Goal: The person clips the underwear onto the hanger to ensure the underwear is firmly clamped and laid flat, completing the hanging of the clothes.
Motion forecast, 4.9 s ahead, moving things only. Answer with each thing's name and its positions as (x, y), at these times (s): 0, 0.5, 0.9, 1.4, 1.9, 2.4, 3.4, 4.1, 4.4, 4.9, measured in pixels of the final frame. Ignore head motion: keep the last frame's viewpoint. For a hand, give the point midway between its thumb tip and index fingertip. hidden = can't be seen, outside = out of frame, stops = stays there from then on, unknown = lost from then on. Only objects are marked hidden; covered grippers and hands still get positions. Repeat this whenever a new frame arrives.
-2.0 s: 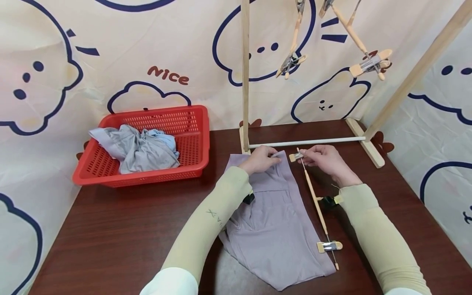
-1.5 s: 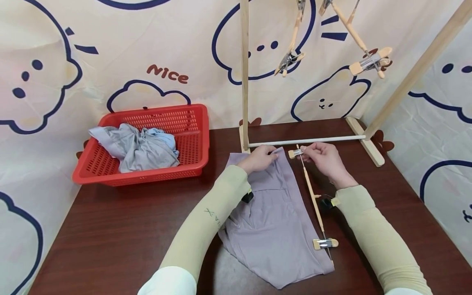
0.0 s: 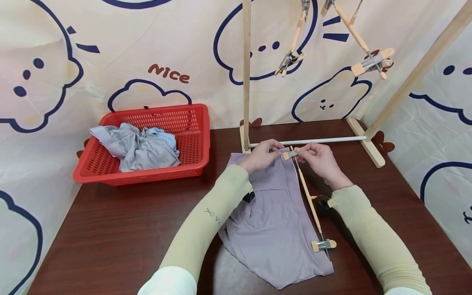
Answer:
wooden clip hanger: (309, 198) (309, 198) (310, 196) (307, 193) stops
left hand: (278, 151) (277, 153) (263, 156) (246, 153) (237, 146) (240, 145) (271, 189) (295, 240) (303, 254) (313, 260)
right hand: (291, 151) (291, 151) (294, 152) (293, 156) (293, 149) (295, 147) (310, 167) (317, 194) (324, 210) (323, 226)

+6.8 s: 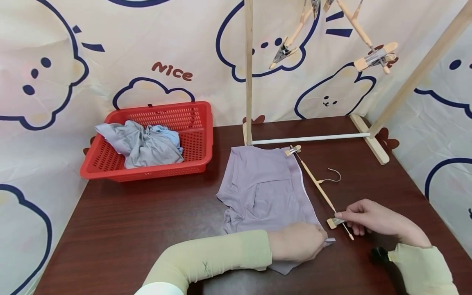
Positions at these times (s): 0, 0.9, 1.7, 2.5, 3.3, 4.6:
mauve underwear: (268, 206) (269, 205) (271, 205) (272, 204) (278, 209) (286, 198)
wooden clip hanger: (316, 183) (313, 179) (310, 179) (309, 177) (312, 178) (318, 167)
left hand: (317, 246) (312, 243) (316, 241) (318, 253) (284, 165) (248, 99)
right hand: (342, 221) (335, 214) (325, 213) (308, 189) (309, 190) (314, 180)

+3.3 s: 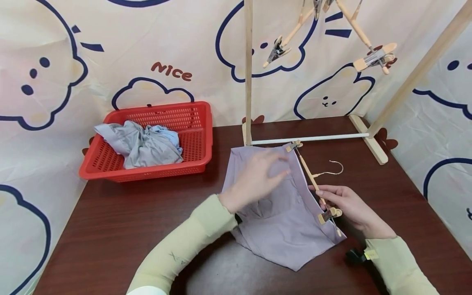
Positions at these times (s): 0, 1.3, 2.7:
mauve underwear: (278, 209) (286, 198) (365, 152)
wooden clip hanger: (312, 178) (318, 167) (390, 108)
left hand: (284, 166) (248, 99) (248, 99)
right hand: (308, 190) (313, 180) (384, 122)

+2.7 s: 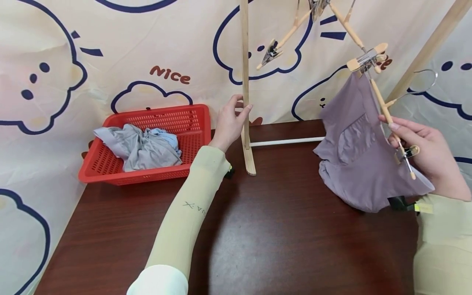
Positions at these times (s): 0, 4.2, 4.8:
mauve underwear: (361, 152) (420, 86) (420, 86)
wooden clip hanger: (384, 108) (434, 19) (434, 19)
left hand: (246, 101) (240, 98) (218, 97)
right hand: (379, 122) (384, 42) (361, 75)

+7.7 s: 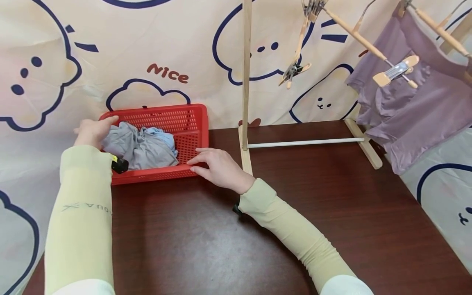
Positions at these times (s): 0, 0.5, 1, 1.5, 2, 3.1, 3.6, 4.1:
gray underwear: (136, 147) (136, 146) (137, 145) (137, 137) (152, 130) (194, 123) (211, 122) (211, 128)
right hand: (185, 167) (185, 167) (185, 167) (185, 167) (185, 167) (190, 148) (199, 146) (211, 145)

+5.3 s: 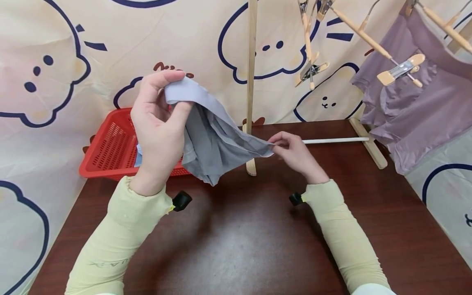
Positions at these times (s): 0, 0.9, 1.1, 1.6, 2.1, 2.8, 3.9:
gray underwear: (214, 139) (256, 165) (259, 175) (261, 180) (257, 166) (266, 163) (267, 160)
left hand: (183, 86) (207, 143) (220, 164) (233, 181) (218, 135) (215, 157) (233, 116)
right hand: (265, 144) (313, 121) (312, 120) (310, 120) (308, 131) (314, 123) (307, 143)

